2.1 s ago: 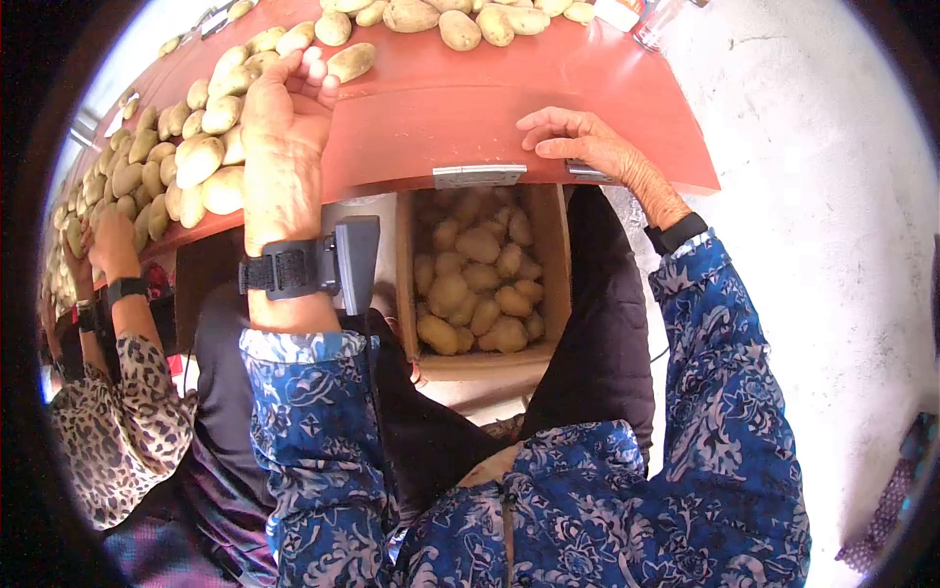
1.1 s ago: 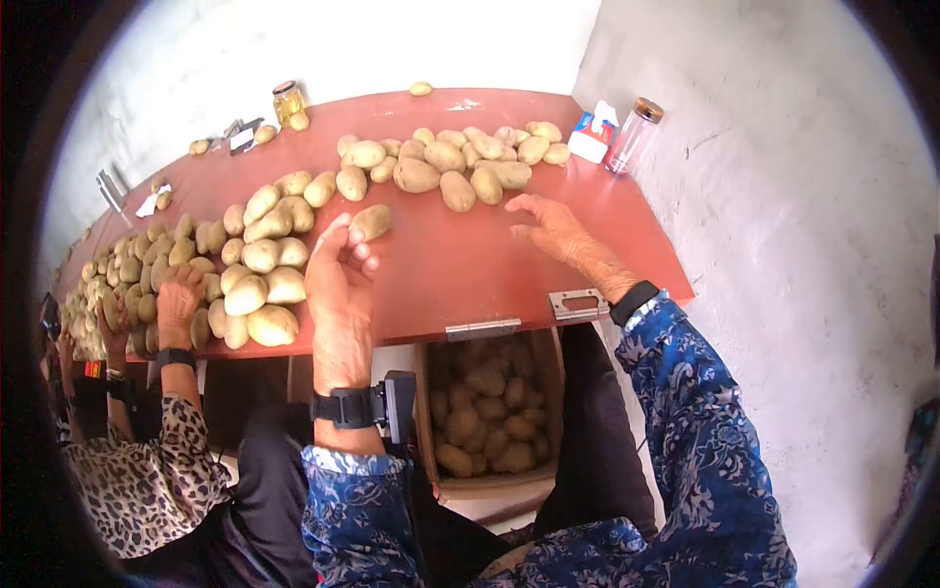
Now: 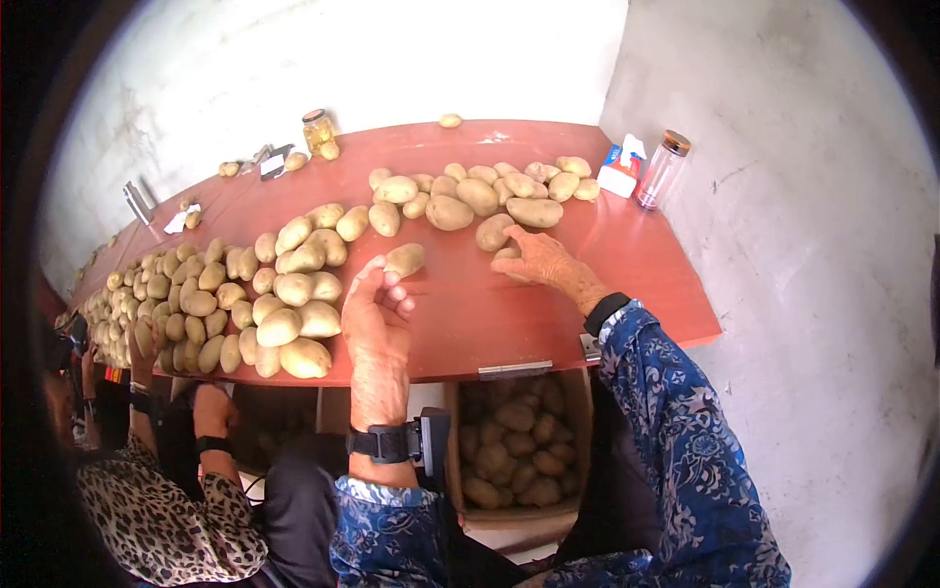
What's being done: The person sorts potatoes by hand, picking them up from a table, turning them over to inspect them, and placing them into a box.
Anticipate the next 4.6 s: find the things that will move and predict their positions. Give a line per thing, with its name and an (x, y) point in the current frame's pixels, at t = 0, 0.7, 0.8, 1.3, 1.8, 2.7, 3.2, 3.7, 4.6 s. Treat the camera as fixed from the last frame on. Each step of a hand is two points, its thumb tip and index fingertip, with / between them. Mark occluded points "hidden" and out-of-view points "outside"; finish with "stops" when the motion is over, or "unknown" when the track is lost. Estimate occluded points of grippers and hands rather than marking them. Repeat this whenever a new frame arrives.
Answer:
oval tan potato: (508, 257) (547, 370) (546, 386) hidden hidden hidden hidden hidden hidden
long large potato: (535, 212) (535, 212) (535, 212) (535, 212) (535, 212) (531, 218) (529, 226) (559, 269) (506, 403)
right hand: (501, 265)/(514, 240) (520, 355)/(538, 355) (522, 377)/(535, 368) (524, 329)/(523, 324) (540, 257)/(540, 225) (536, 224)/(540, 205) (533, 238)/(539, 215) (560, 261)/(556, 249) (513, 406)/(495, 384)

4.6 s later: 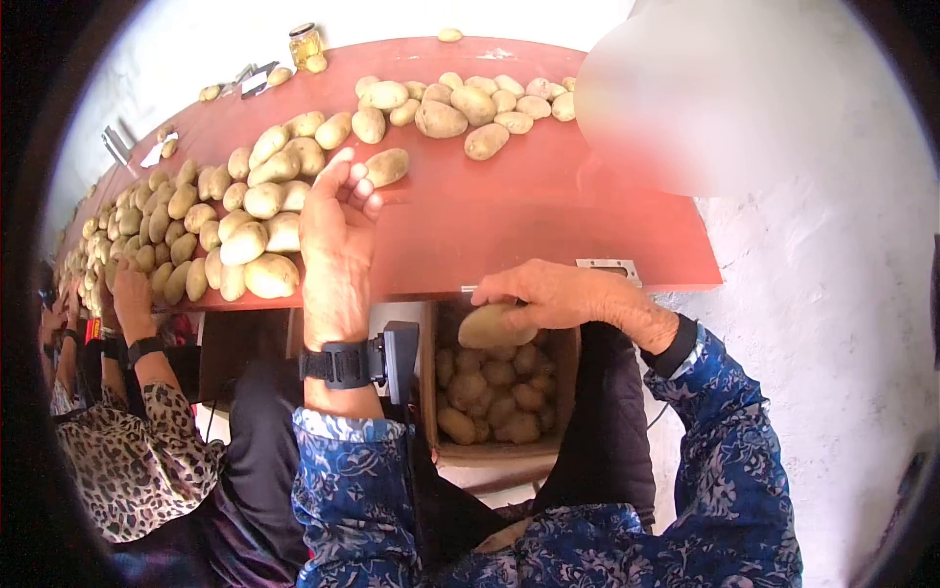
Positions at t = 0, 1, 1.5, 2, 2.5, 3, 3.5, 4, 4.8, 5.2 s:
oblong tan potato: (486, 141) (479, 144) (497, 170) (511, 246) (491, 318) hidden hidden hidden hidden hidden
small oval potato: (513, 122) (513, 122) (513, 122) (513, 122) (513, 122) (513, 122) (508, 123) (491, 153) hidden hidden
right hand: (507, 326)/(485, 300) (496, 158)/(476, 128) (499, 182)/(503, 157) (500, 255)/(492, 237) (491, 337)/(489, 302) (509, 189)/(510, 172) (508, 144)/(512, 113) (488, 157)/(505, 145) (503, 276)/(494, 265) (466, 153)/(461, 128)

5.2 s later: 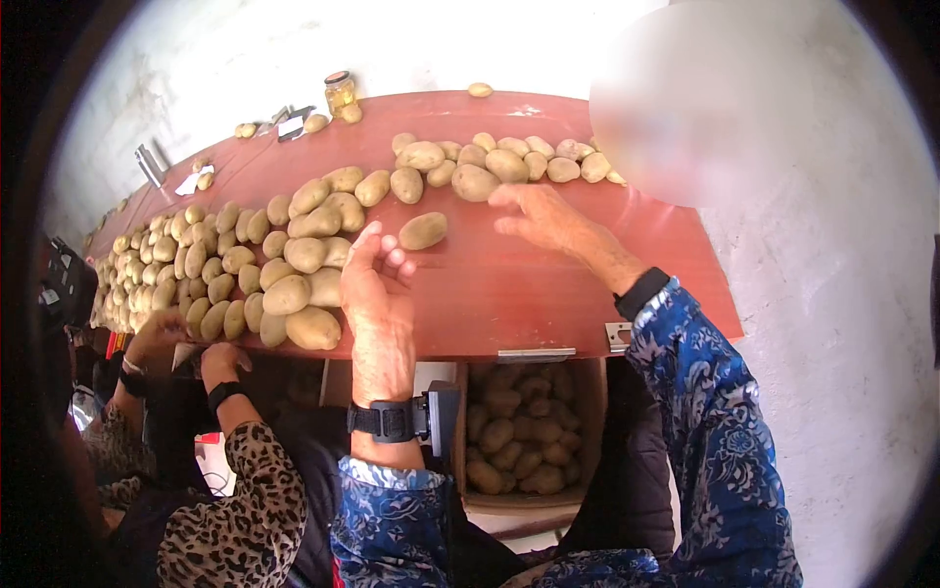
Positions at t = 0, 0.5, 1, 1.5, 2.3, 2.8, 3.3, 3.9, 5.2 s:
large round brownish potato: (473, 182) (470, 179) (464, 201) (522, 260) (520, 425) hidden hidden hidden hidden
plump yellowish potato: (505, 166) (505, 166) (489, 174) (486, 186) (486, 186) (482, 183) (517, 199) (537, 353) hidden
right hand: (503, 226)/(498, 200) (469, 206)/(472, 171) (466, 213)/(471, 184) (520, 264)/(513, 233) (507, 283)/(494, 260) (485, 227)/(476, 200) (514, 222)/(515, 193) (544, 321)/(523, 315) (442, 258)/(435, 243)

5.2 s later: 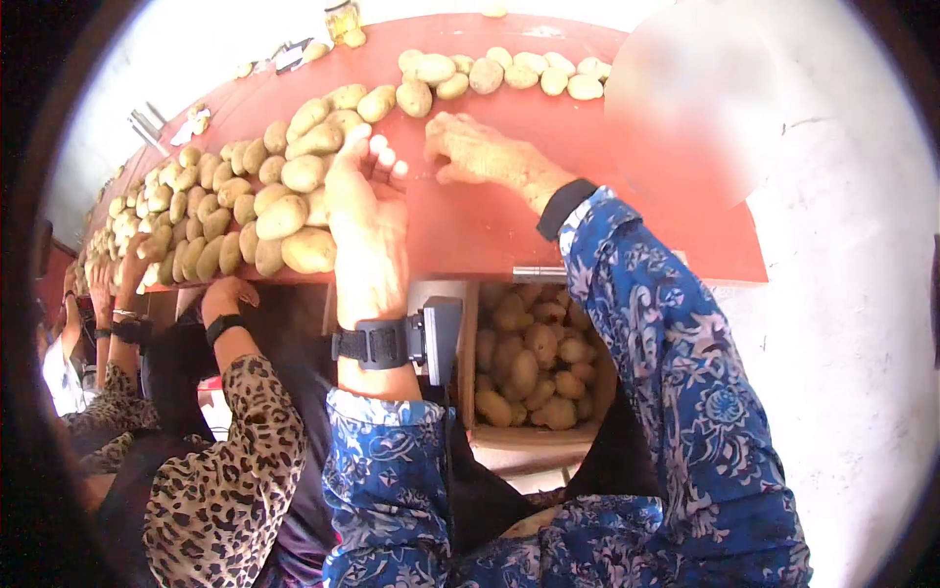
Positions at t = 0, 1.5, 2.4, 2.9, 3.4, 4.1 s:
left hand: (360, 136)/(365, 135) (531, 427)/(531, 415) (532, 428)/(531, 415) (562, 467)/(562, 450) (544, 427)/(546, 427) (538, 422)/(544, 420)
right hand: (447, 171)/(440, 155) (546, 503)/(548, 494) (554, 528)/(554, 511) (584, 566)/(574, 544) (587, 504)/(584, 479) (614, 379)/(594, 339)

